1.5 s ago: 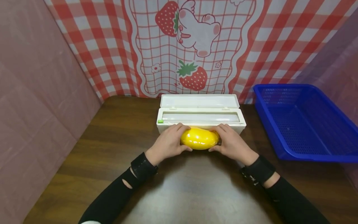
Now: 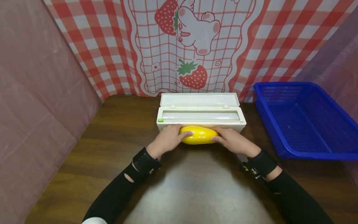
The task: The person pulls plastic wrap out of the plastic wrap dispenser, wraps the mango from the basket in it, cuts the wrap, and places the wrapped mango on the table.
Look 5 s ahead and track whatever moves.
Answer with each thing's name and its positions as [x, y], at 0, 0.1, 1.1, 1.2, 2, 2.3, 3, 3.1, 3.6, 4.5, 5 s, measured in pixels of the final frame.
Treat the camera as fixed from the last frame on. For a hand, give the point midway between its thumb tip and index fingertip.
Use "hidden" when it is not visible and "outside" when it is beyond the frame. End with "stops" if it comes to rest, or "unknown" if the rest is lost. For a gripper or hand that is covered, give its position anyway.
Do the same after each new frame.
left hand: [193, 130] [193, 129] [188, 130] [188, 130] [187, 131] [186, 132] [192, 133] [196, 136] stops

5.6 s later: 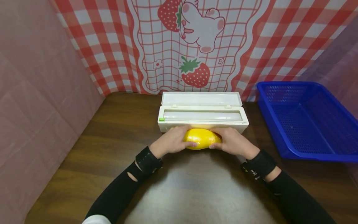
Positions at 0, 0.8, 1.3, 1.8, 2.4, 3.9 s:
left hand: [198, 136] [197, 140] [183, 124] [174, 119] stops
right hand: [211, 139] [212, 141] [212, 136] [175, 124] [164, 126] [227, 126]

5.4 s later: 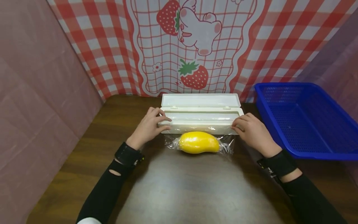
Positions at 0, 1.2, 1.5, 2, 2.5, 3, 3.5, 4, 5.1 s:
yellow mango in clear plastic wrap: [199, 142] [198, 147] [199, 147] [202, 140] [206, 141] [206, 133] [204, 130] [205, 128] [194, 126]
right hand: [235, 128] [228, 152] [225, 153] [226, 151] [214, 141] [212, 134] [207, 133] [220, 119] [217, 123]

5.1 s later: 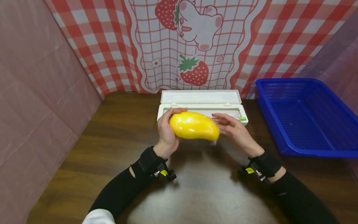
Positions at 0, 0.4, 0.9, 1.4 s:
yellow mango in clear plastic wrap: [194, 126] [197, 130] [194, 133] [201, 136]
left hand: [181, 110] [185, 114] [183, 116] [192, 121]
right hand: [218, 121] [211, 130] [205, 134] [208, 138]

